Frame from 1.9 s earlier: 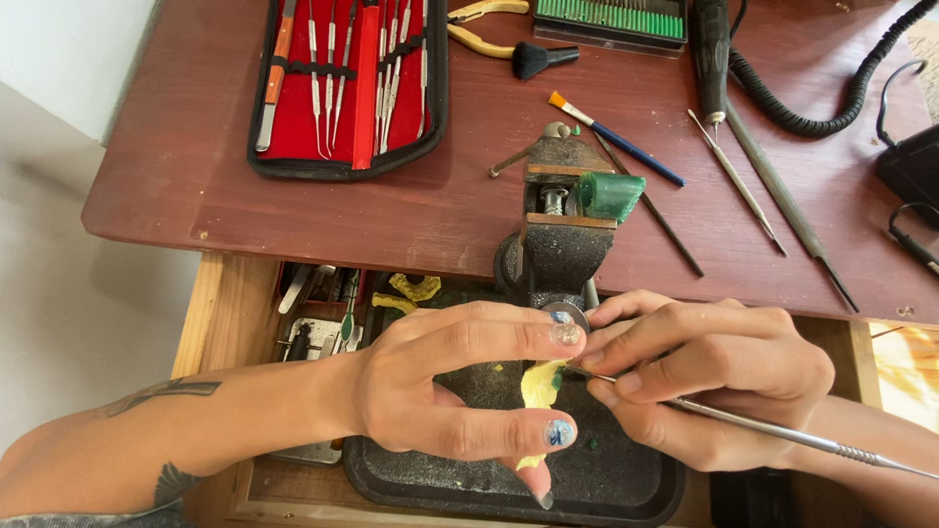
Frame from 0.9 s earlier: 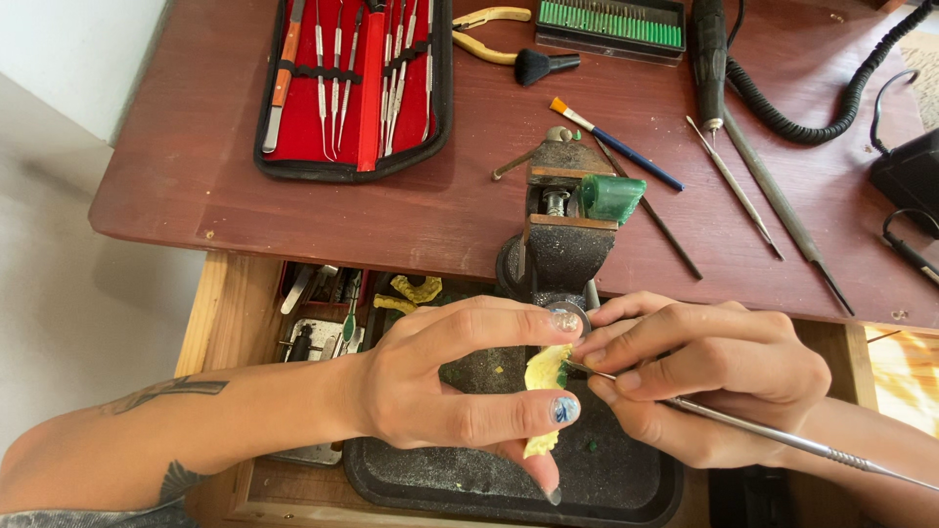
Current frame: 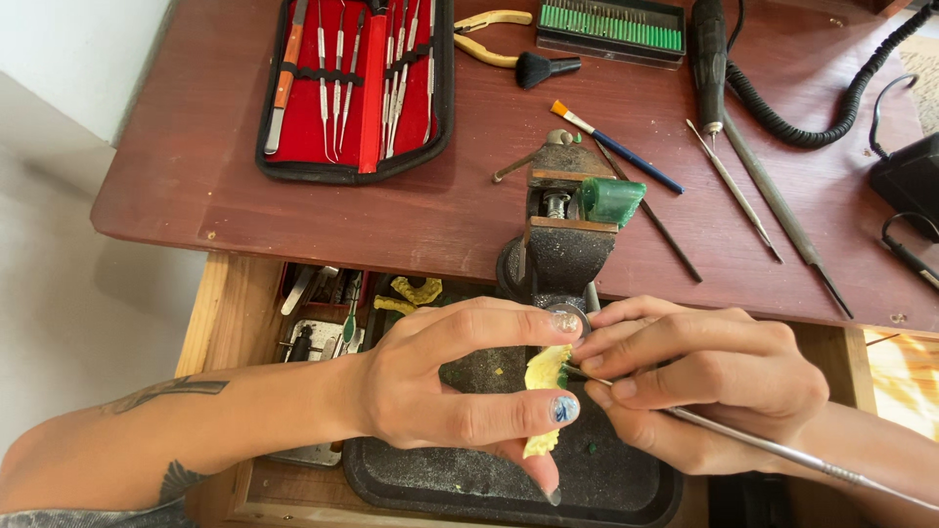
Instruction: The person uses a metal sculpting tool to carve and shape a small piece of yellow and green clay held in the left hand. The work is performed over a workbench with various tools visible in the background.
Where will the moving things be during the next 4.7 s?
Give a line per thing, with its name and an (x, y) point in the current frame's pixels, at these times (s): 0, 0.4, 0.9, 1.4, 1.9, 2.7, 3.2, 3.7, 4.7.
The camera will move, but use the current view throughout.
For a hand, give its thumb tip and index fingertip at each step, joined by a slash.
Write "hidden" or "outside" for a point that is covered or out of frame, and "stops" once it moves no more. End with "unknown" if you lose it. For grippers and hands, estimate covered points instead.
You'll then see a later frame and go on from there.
yellow dental-shaped clay piece with green patch: (541, 390) (541, 390) (529, 382) (522, 378) (522, 380) (534, 363) (532, 360) (519, 370) (515, 376)
long metal sculpting tool: (756, 441) (756, 432) (765, 375) (753, 377) (752, 379) (753, 399) (747, 417) (725, 438) (723, 406)
left hand: (557, 490)/(559, 411) (556, 489)/(561, 411) (507, 426)/(494, 399) (489, 415)/(477, 389) (493, 418)/(482, 393) (485, 366)/(509, 359) (526, 418)/(518, 344) (542, 437)/(515, 350) (512, 351)/(515, 351)
right hand: (597, 405)/(621, 401) (601, 398)/(627, 394) (616, 388)/(647, 375) (606, 392)/(640, 384) (601, 393)/(637, 384) (606, 414)/(634, 398) (604, 411)/(631, 399) (592, 441)/(621, 428) (594, 396)/(614, 388)

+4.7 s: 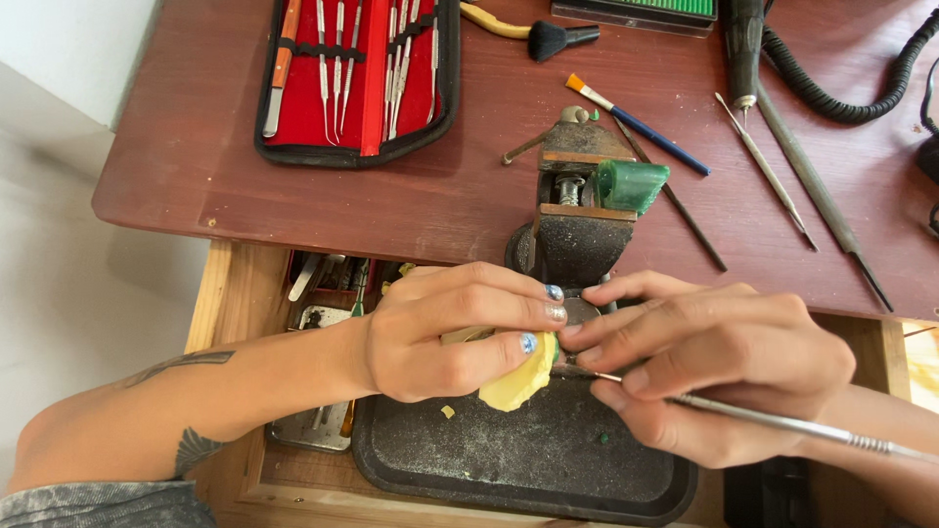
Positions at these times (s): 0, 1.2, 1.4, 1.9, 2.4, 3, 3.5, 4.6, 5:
yellow dental-shaped clay piece with green patch: (521, 375) (520, 367) (519, 367) (519, 365) (519, 365) (520, 363) (546, 323) (536, 311) (535, 308)
long metal sculpting tool: (750, 415) (742, 418) (743, 419) (746, 422) (747, 419) (753, 423) (760, 373) (755, 374) (752, 372)
left hand: (518, 349)/(521, 348) (522, 338)/(522, 338) (518, 340)/(521, 336) (522, 340)/(521, 336) (518, 342)/(522, 338) (517, 340)/(520, 336) (561, 341)/(558, 305) (567, 334)/(561, 295) (565, 332)/(563, 293)
right hand: (606, 397)/(628, 391) (593, 390)/(619, 389) (595, 390)/(621, 389) (594, 389)/(621, 389) (599, 388)/(620, 387) (595, 391)/(618, 389) (633, 373)/(657, 364) (619, 372)/(645, 360) (623, 372)/(645, 360)

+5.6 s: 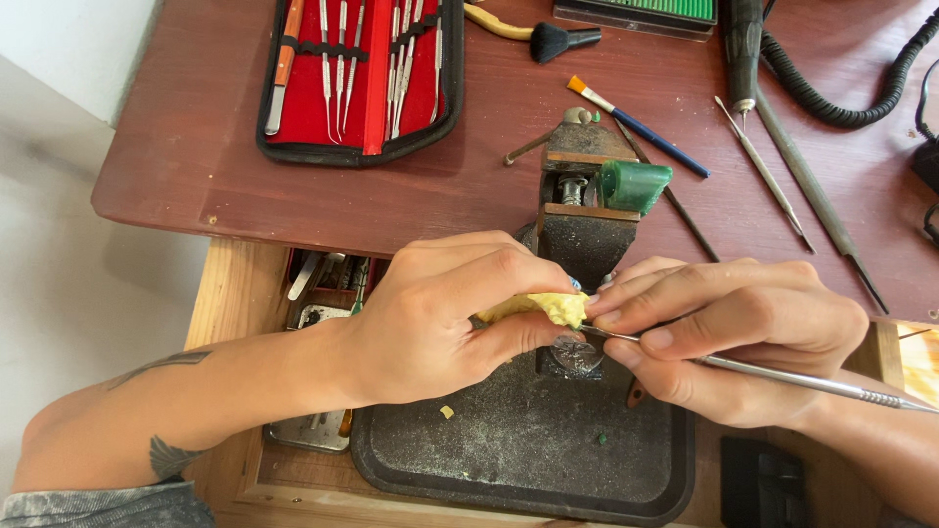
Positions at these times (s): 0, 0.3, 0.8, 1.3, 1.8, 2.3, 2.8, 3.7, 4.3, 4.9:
long metal sculpting tool: (761, 371) (765, 379) (769, 380) (738, 419) (735, 423) (733, 424) (732, 422) (734, 429) stops
right hand: (624, 369)/(651, 357) (623, 367)/(648, 363) (631, 367)/(649, 359) (604, 364)/(642, 373) (605, 370)/(631, 370) (611, 371)/(632, 372) (601, 359)/(633, 367) (609, 372)/(628, 373) (628, 388)/(633, 372) (627, 388)/(635, 375)

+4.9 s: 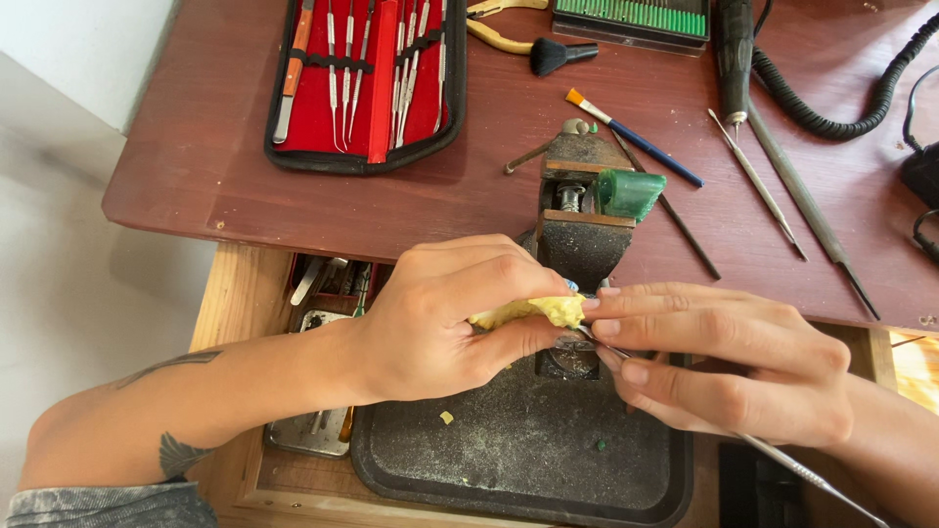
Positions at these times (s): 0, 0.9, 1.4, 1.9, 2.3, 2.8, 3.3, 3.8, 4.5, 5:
long metal sculpting tool: (731, 428) (756, 352) (755, 362) (757, 366) (755, 376) (756, 375) (756, 373) (757, 370) (756, 337) (757, 325)
right hand: (623, 388)/(631, 375) (619, 349)/(656, 339) (618, 358)/(653, 348) (616, 362)/(645, 353) (613, 364)/(648, 355) (618, 366)/(646, 357) (613, 360)/(646, 355) (613, 354)/(651, 352) (618, 336)/(653, 329) (623, 334)/(652, 324)

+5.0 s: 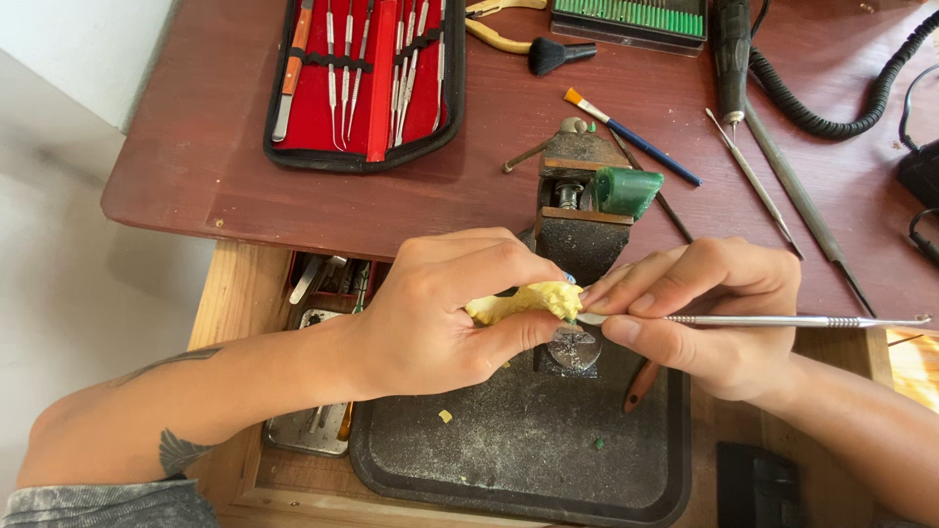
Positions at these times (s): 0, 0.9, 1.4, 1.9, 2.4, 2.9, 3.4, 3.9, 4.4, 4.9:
long metal sculpting tool: (754, 321) (755, 318) (756, 320) (743, 321) (748, 319) (743, 320) (745, 325) (758, 356) (755, 360) (755, 365)
right hand: (621, 330)/(650, 320) (621, 327)/(656, 320) (622, 331)/(653, 320) (618, 335)/(654, 324) (621, 331)/(655, 320) (619, 333)/(657, 322) (617, 335)/(652, 324) (622, 352)/(656, 345) (612, 350)/(652, 343) (609, 352)/(644, 346)

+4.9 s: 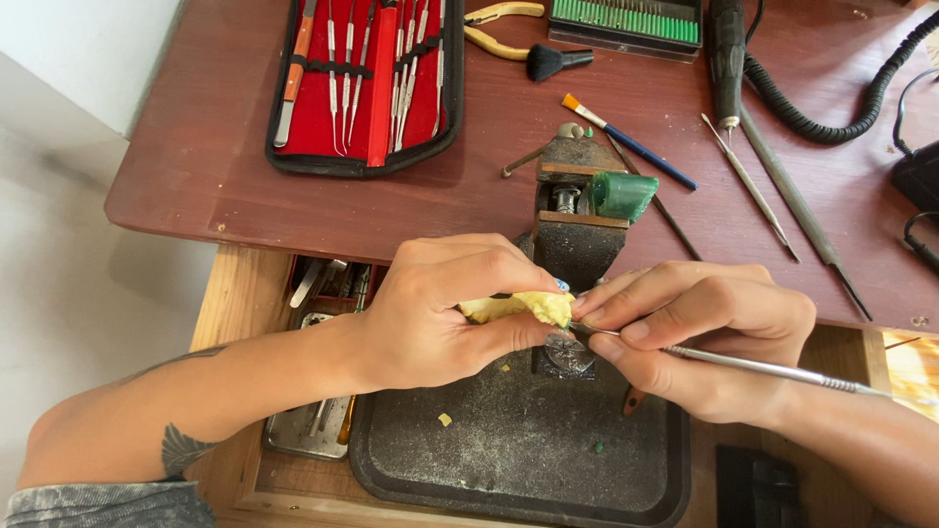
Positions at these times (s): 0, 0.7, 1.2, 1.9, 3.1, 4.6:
long metal sculpting tool: (748, 365) (752, 374) (757, 388) (758, 387) (749, 385) (708, 432)
right hand: (605, 354)/(639, 347) (610, 356)/(636, 350) (614, 357)/(633, 356) (607, 354)/(636, 356) (610, 359)/(629, 354) (603, 381)/(611, 369)

